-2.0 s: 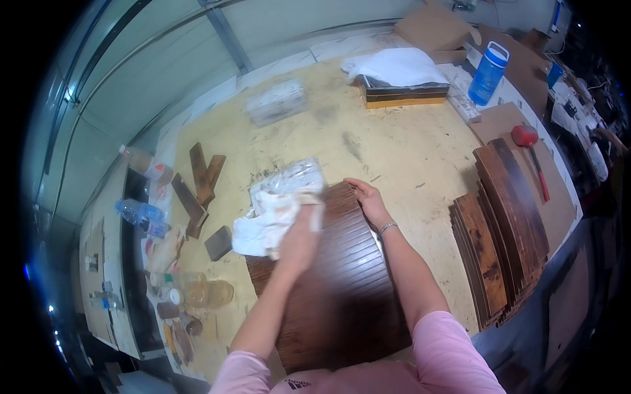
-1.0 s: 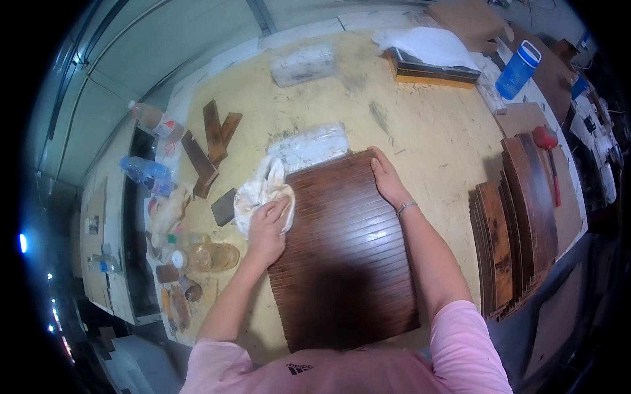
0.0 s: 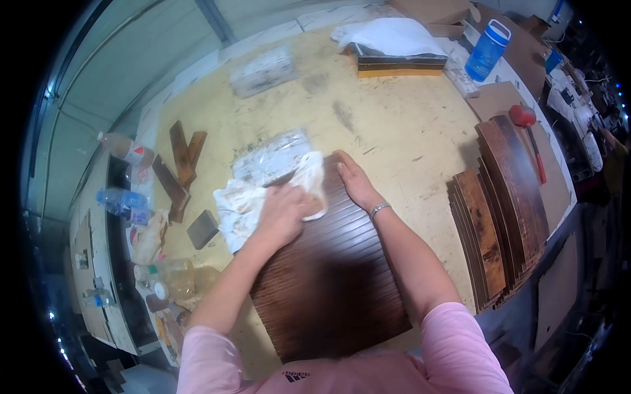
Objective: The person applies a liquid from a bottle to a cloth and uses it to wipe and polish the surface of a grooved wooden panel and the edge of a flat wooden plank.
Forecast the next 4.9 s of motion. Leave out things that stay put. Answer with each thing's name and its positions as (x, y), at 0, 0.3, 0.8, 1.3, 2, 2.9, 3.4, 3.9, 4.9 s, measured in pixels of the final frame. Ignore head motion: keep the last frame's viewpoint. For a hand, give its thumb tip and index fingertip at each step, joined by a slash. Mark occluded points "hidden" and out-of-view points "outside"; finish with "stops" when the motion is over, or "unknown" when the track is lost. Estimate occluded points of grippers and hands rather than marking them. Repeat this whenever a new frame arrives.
stained white cloth: (266, 201) (274, 203) (263, 205) (270, 220) (269, 230) (305, 278) (301, 265) (335, 306) (236, 322)
left hand: (302, 211)/(323, 207) (315, 208)/(336, 202) (288, 225)/(309, 219) (310, 243)/(330, 237) (293, 263)/(312, 252) (335, 285)/(350, 268) (339, 264)/(346, 238) (369, 321)/(382, 297) (260, 328)/(265, 319)
right hand: (337, 165)/(335, 153) (336, 163)/(332, 152) (334, 164)/(330, 153) (365, 230)/(376, 192) (356, 247)/(368, 210) (370, 303)/(384, 261) (368, 304)/(383, 261) (382, 331)/(394, 280) (379, 291)/(383, 249)

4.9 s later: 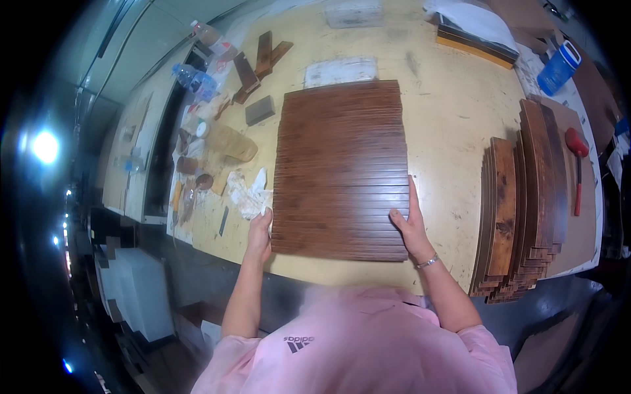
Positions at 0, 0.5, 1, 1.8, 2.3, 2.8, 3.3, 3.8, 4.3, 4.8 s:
stained white cloth: (249, 194) (300, 209) (279, 194) (257, 208) (253, 214) (293, 226) (310, 207) (318, 208) (317, 217) (272, 207)
left hand: (267, 208)/(276, 205) (321, 239)/(337, 223) (296, 228)/(299, 204) (259, 218)/(268, 218) (280, 239)/(274, 222) (324, 251)/(322, 239) (317, 236)/(328, 217) (339, 245)/(350, 234) (338, 267)/(359, 248) (277, 244)/(284, 224)
right hand: (390, 211)/(409, 179) (390, 221)/(410, 186) (395, 217)/(410, 186) (387, 230)/(407, 194) (376, 239)/(384, 202) (377, 238)/(384, 201) (374, 239)/(388, 201) (374, 258)/(415, 206) stops

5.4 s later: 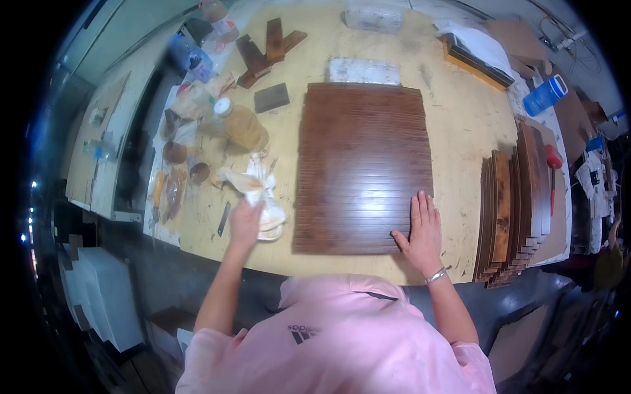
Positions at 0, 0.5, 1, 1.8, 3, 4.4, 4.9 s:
stained white cloth: (257, 197) (272, 203) (270, 197) (283, 220) (272, 201) (255, 182) (248, 189)
white-capped bottle of amber liquid: (243, 127) (243, 127) (243, 127) (243, 127) (243, 127) (284, 111) (261, 120)
left hand: (266, 208)/(264, 199) (303, 234)/(309, 225) (257, 209)/(270, 201) (273, 232)/(280, 216) (260, 204)/(271, 194) (241, 181)/(247, 167) (240, 201)/(245, 185)

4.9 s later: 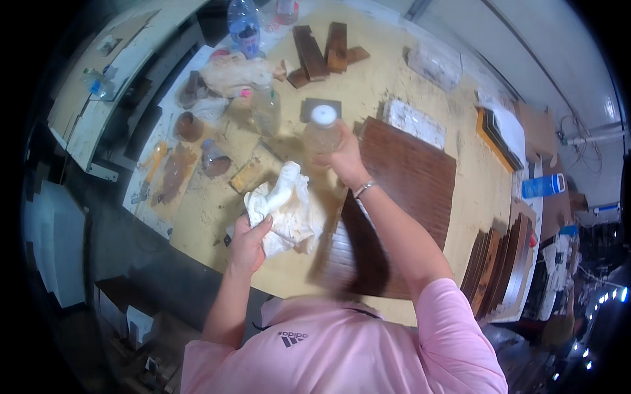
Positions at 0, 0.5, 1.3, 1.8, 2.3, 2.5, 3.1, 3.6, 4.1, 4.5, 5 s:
stained white cloth: (282, 210) (299, 229) (302, 229) (316, 229) (320, 229) (329, 230) (333, 240) (363, 249) (364, 239) (392, 241) (391, 242)
white-capped bottle of amber liquid: (321, 141) (325, 154) stops
left hand: (271, 220)/(277, 203) (323, 262)/(325, 257) (315, 251)/(315, 250) (325, 250)/(326, 250) (319, 260)/(323, 260) (328, 261)/(332, 259) (343, 272)/(345, 271) (375, 277)/(378, 276) (361, 277)/(374, 274) (391, 274)/(404, 270) (397, 267)/(406, 265)
right hand: (313, 155)/(323, 122) (363, 295)/(374, 244) (359, 295)/(371, 251) unknown

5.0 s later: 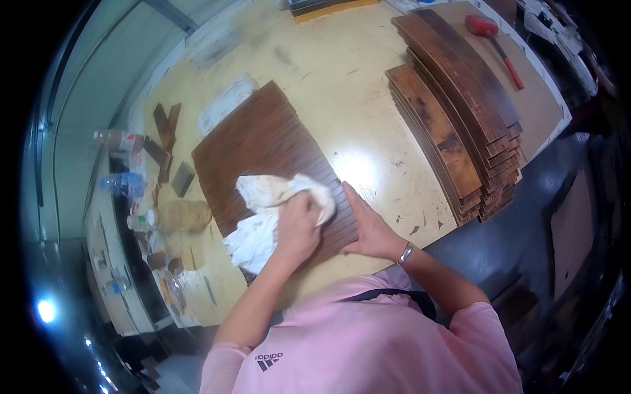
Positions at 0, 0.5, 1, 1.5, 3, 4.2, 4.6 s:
stained white cloth: (273, 214) (217, 269) (257, 278) (242, 279) (250, 263) (251, 257) (249, 248)
left hand: (312, 223)/(318, 213) (238, 284)/(234, 273) (280, 284)/(275, 283) (267, 286)/(264, 289) (276, 270)/(275, 269) (255, 264)/(256, 263) (256, 262)/(261, 260)
right hand: (343, 251)/(349, 183) (340, 258)/(322, 202) (323, 265)/(297, 219) (324, 264)/(297, 218) (321, 265)/(295, 220) (319, 262)/(300, 212) (321, 260)/(302, 212)

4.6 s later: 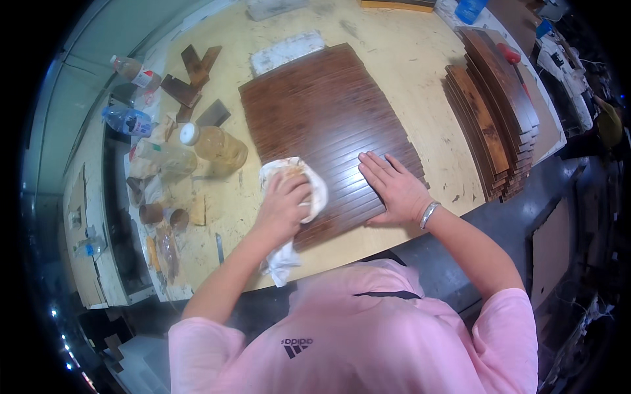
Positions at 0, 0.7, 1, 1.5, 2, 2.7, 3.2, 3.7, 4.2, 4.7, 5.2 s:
stained white cloth: (291, 199) (296, 200) (288, 211) (294, 206) (257, 231) (273, 232) (257, 240) (284, 249) (280, 253) (276, 249) (275, 249)
left hand: (297, 216)/(303, 214) (315, 229)/(321, 225) (308, 238)/(313, 236) (311, 232)/(318, 225) (270, 263)/(272, 258) (312, 247)/(306, 244) (273, 256)/(267, 252) (330, 251)/(330, 251) (284, 227)/(274, 227) (309, 241)/(300, 244) (292, 244)/(291, 246)
right hand: (371, 218)/(363, 164) (370, 219)/(362, 165) (371, 219)/(362, 165) (372, 219)/(365, 163) (372, 216)/(364, 162) (373, 216)/(365, 162) (363, 226)/(342, 176) (353, 233)/(326, 190) (353, 230)/(325, 188) unknown

